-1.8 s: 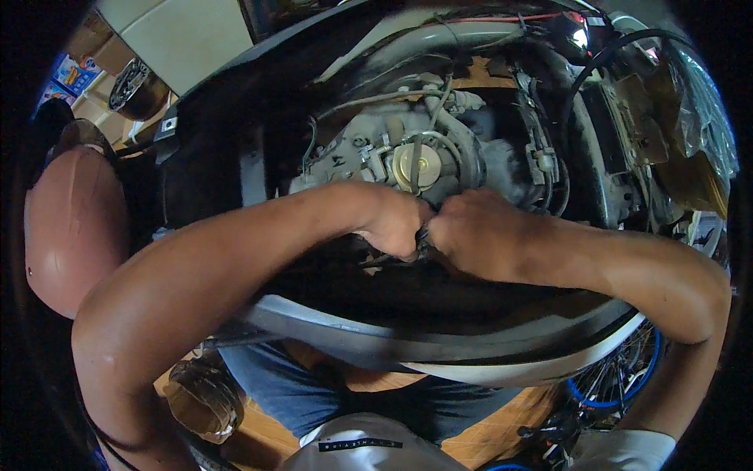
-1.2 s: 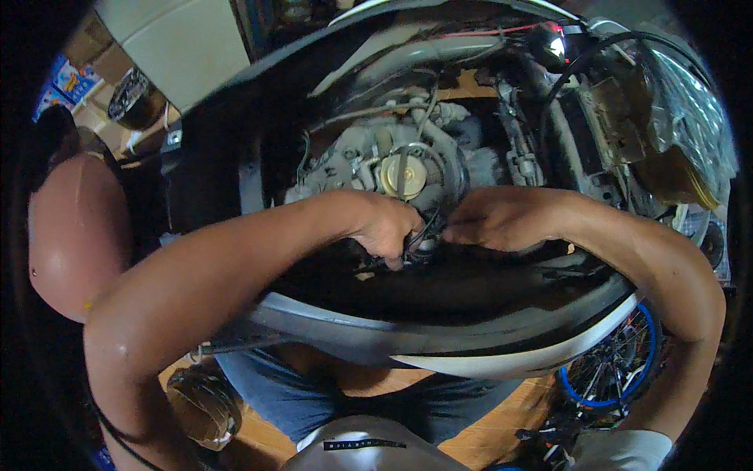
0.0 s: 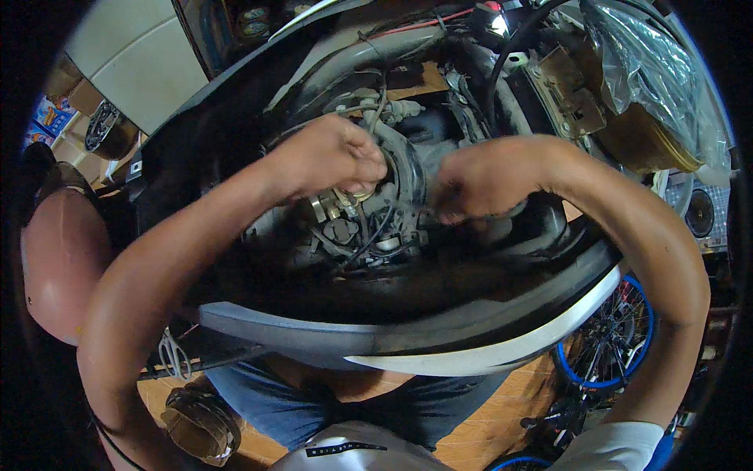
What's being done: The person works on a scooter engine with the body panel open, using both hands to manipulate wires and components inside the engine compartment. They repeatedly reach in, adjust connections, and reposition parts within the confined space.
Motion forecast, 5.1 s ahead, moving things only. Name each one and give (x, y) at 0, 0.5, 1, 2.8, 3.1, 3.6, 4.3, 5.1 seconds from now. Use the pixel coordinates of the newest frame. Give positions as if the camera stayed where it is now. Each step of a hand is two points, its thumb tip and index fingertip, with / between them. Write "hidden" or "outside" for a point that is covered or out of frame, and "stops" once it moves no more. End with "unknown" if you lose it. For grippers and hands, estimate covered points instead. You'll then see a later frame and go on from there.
dark grey rubber fuel hose: (476, 219) (428, 214) hidden (455, 221) stops
left hand: (390, 174)/(382, 179) (372, 152)/(373, 161) (418, 202)/(420, 199) (408, 240)/(407, 236) (420, 240)/(416, 238) (417, 239)/(417, 235) (410, 238)/(411, 234) (413, 225)/(409, 223)
right hand: (449, 220)/(451, 222) (450, 225)/(426, 218) (479, 237)/(469, 228) (476, 212)/(474, 212) (478, 215)/(473, 205) (475, 222)/(465, 211) (470, 218)/(452, 212) (475, 227)/(444, 222)

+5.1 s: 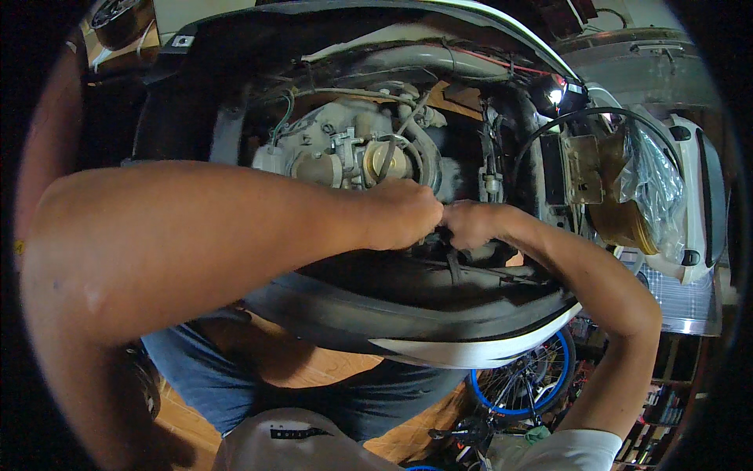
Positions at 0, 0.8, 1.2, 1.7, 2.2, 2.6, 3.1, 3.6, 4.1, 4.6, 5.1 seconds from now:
dark grey rubber fuel hose: (444, 232) (440, 227) (440, 227) (437, 230) (436, 231) (436, 231) (453, 237) (452, 237) (465, 234) (463, 234) (459, 230)
left hand: (412, 224)/(407, 221) (406, 228)/(403, 225) (412, 230)/(407, 222) (405, 224)/(404, 221) (402, 230)/(413, 221) (403, 228)/(411, 222) (409, 231)/(407, 227) (404, 232)/(402, 228) (396, 234)/(396, 229) (397, 230)/(396, 228) (392, 232)/(390, 229)
right hand: (455, 241)/(425, 228) (452, 236)/(427, 225) (450, 237)/(428, 228) (439, 239)/(427, 237) (437, 236)/(421, 234) (433, 232)/(426, 235) (476, 242)/(474, 227) (481, 239)/(477, 224) (506, 231)/(502, 227) (546, 227)/(545, 214) (535, 221)/(535, 209)

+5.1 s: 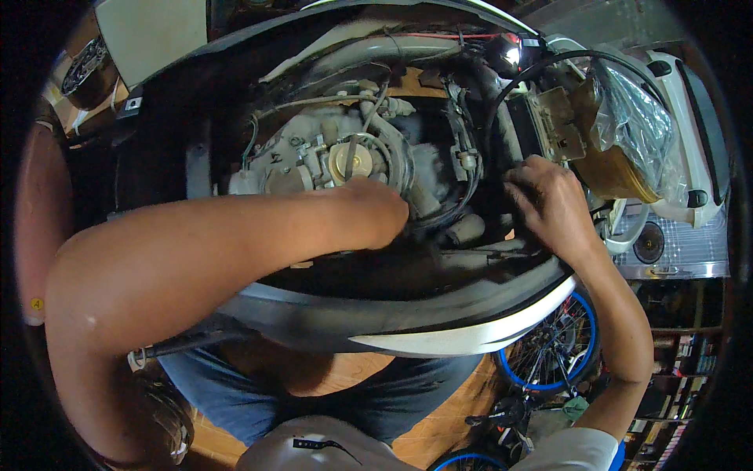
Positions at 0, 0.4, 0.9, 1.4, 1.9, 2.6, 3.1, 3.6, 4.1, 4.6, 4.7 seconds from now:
dark grey rubber fuel hose: (444, 214) (442, 212) (413, 209) (363, 241) (352, 249) (357, 247) (360, 243) (362, 238) stops
left hand: (375, 229)/(374, 226) (367, 226)/(369, 223) (380, 211)/(373, 192) (317, 237)/(313, 235) (334, 258)/(325, 241) (330, 244)/(330, 237) (336, 219)/(351, 225) (347, 218)/(343, 214) (362, 216)/(355, 217) stops
right hand: (518, 190)/(517, 177) (516, 185)/(513, 174) (455, 209)/(451, 201) (385, 249)/(382, 240) (377, 247)/(381, 233) (382, 244)/(387, 234) (379, 244)/(380, 238) (378, 236)/(391, 231) stops

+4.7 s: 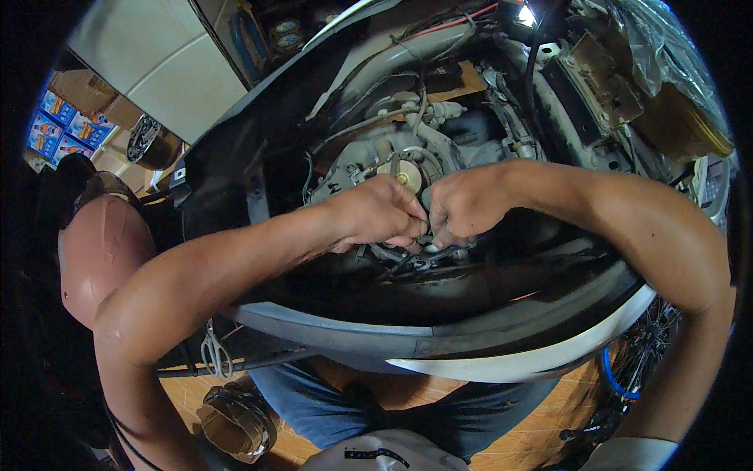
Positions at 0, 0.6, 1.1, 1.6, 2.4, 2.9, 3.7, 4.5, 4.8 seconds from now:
dark grey rubber fuel hose: (431, 251) (431, 254) (431, 255) (428, 257) (427, 258) (425, 258) (501, 217) (503, 227) (500, 229)
left hand: (425, 231)/(423, 230) (431, 235)/(429, 236) (393, 262)/(399, 252) (397, 266)/(394, 252) (398, 270)/(398, 256) (402, 268)/(401, 253) (416, 261)/(425, 245) (424, 256)/(438, 239) (428, 256)/(438, 240)
right hand: (441, 245)/(458, 244) (444, 249)/(456, 247) (454, 257)/(452, 251) (452, 260)/(457, 245) (447, 258)/(450, 250) (437, 258)/(444, 252) (657, 185)/(653, 177) (633, 210)/(646, 177) (636, 205)/(645, 176)

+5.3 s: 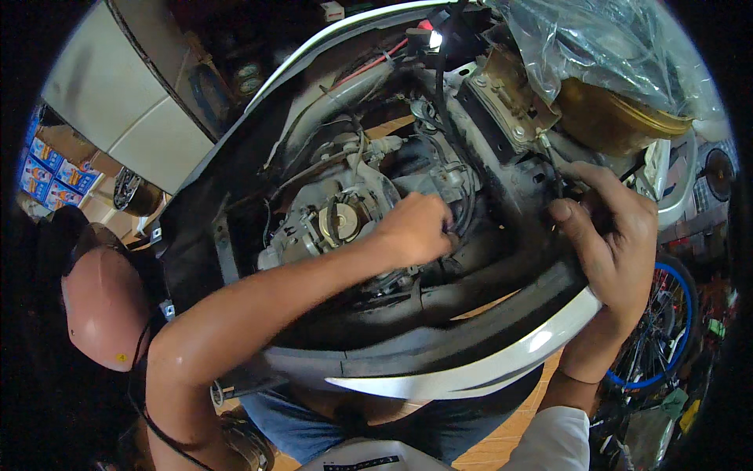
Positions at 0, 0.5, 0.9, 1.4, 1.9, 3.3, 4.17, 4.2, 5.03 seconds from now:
dark grey rubber fuel hose: (458, 228) (439, 246) stops
left hand: (450, 241)/(442, 231) (421, 395)/(417, 360) (235, 454)/(237, 442) (301, 268)/(325, 248) (367, 295)/(366, 286) (403, 283)/(405, 279) (381, 283)/(386, 283) (379, 284)/(383, 284) (382, 252)/(380, 253)
right hand: (555, 209)/(574, 181) (589, 186)/(587, 161) (596, 189)/(594, 161) (594, 203)/(593, 161) (596, 210)/(600, 156) (616, 180)/(618, 168) (599, 188)/(605, 173) (599, 190)/(605, 174) (590, 218)/(596, 187)

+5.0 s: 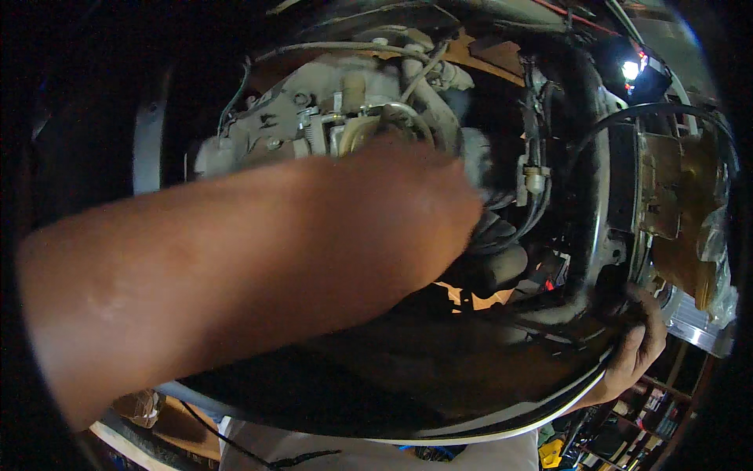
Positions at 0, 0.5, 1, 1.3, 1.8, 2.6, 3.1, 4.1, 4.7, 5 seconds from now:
left hand: (432, 233)/(419, 227) (382, 207)/(400, 195) (344, 235)/(350, 228) (344, 242)/(346, 235) (351, 246)/(363, 227) (340, 219)/(368, 193) (370, 236)/(393, 225) (358, 249)/(345, 244) (362, 249)/(352, 247) (361, 248)/(353, 246)
right hand: (639, 324)/(636, 286) (623, 358)/(644, 299) (636, 343)/(649, 289) (631, 341)/(644, 293) unknown

